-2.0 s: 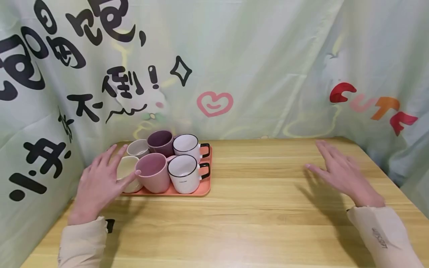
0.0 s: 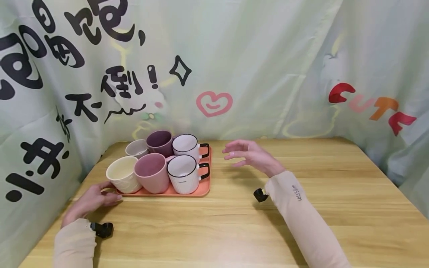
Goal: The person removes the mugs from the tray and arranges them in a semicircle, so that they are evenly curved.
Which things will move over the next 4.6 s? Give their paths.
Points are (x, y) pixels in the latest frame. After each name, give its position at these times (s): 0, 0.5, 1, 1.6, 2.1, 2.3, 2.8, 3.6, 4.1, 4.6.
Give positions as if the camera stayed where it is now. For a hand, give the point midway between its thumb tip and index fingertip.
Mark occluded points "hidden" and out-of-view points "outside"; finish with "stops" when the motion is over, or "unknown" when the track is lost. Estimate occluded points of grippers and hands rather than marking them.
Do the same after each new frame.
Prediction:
white mug with black rim and handle: (184, 174) (184, 174) (184, 174) (184, 174) (184, 174) (184, 173) (193, 166) (215, 163) (223, 166) (228, 171)
right hand: (231, 151) (221, 156) (210, 161) (204, 166) (203, 169) (203, 168) (213, 161) (235, 159) (245, 162) (249, 166)

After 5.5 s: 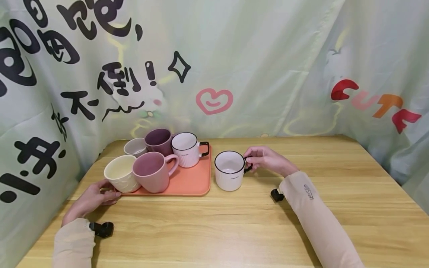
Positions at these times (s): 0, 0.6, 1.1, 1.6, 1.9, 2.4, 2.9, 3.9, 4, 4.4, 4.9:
right hand: (248, 162) (250, 161) (252, 148) (237, 141) (230, 137) (211, 138) (190, 145) (176, 156) (176, 157) (174, 155) (175, 159)

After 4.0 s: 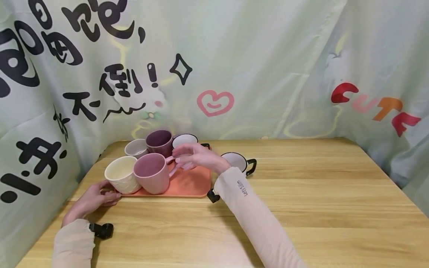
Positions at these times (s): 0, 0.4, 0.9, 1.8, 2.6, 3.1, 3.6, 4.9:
pink mug: (152, 173) (152, 173) (155, 173) (156, 173) (162, 166) (166, 155) (175, 147) (210, 131)
right hand: (176, 158) (175, 157) (176, 160) (172, 168) (180, 160) (186, 150) (195, 140) (229, 127)

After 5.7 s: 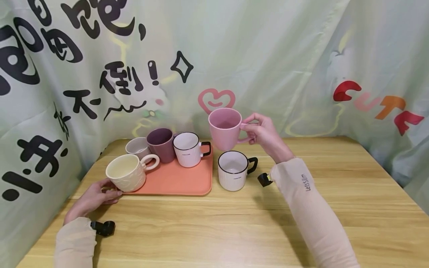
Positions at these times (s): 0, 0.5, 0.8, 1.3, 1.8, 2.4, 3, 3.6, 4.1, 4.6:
pink mug: (225, 129) (231, 128) (233, 130) (241, 133) (245, 137) (248, 144) stops
right hand: (243, 126) (251, 125) (253, 127) (261, 130) (265, 135) (268, 141) (267, 147) (268, 146) (266, 144) (265, 144)

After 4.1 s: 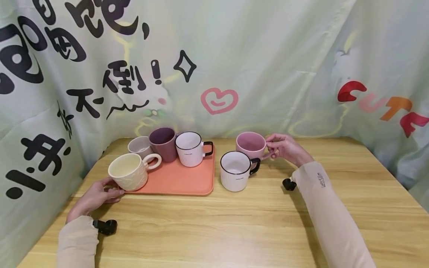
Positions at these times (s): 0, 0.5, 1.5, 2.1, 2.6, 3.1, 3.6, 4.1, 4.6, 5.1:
right hand: (269, 144) (268, 144) (252, 109) (229, 110) (213, 113) (196, 120) (181, 131) (173, 143) (166, 150) (163, 151)

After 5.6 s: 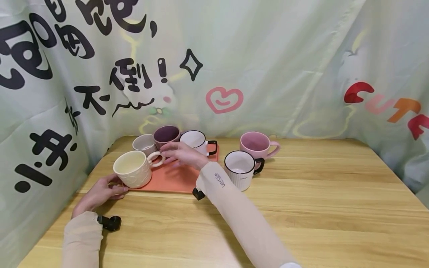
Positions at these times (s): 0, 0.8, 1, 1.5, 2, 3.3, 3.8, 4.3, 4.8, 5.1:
cream textured mug: (133, 169) (134, 168) (134, 168) (134, 168) (138, 164) (151, 146) (163, 139) (174, 131) (184, 126) (191, 124)
right hand: (163, 153) (159, 155) (156, 159) (151, 164) (156, 159) (171, 141) (183, 133) (195, 127) (206, 121) (213, 120)

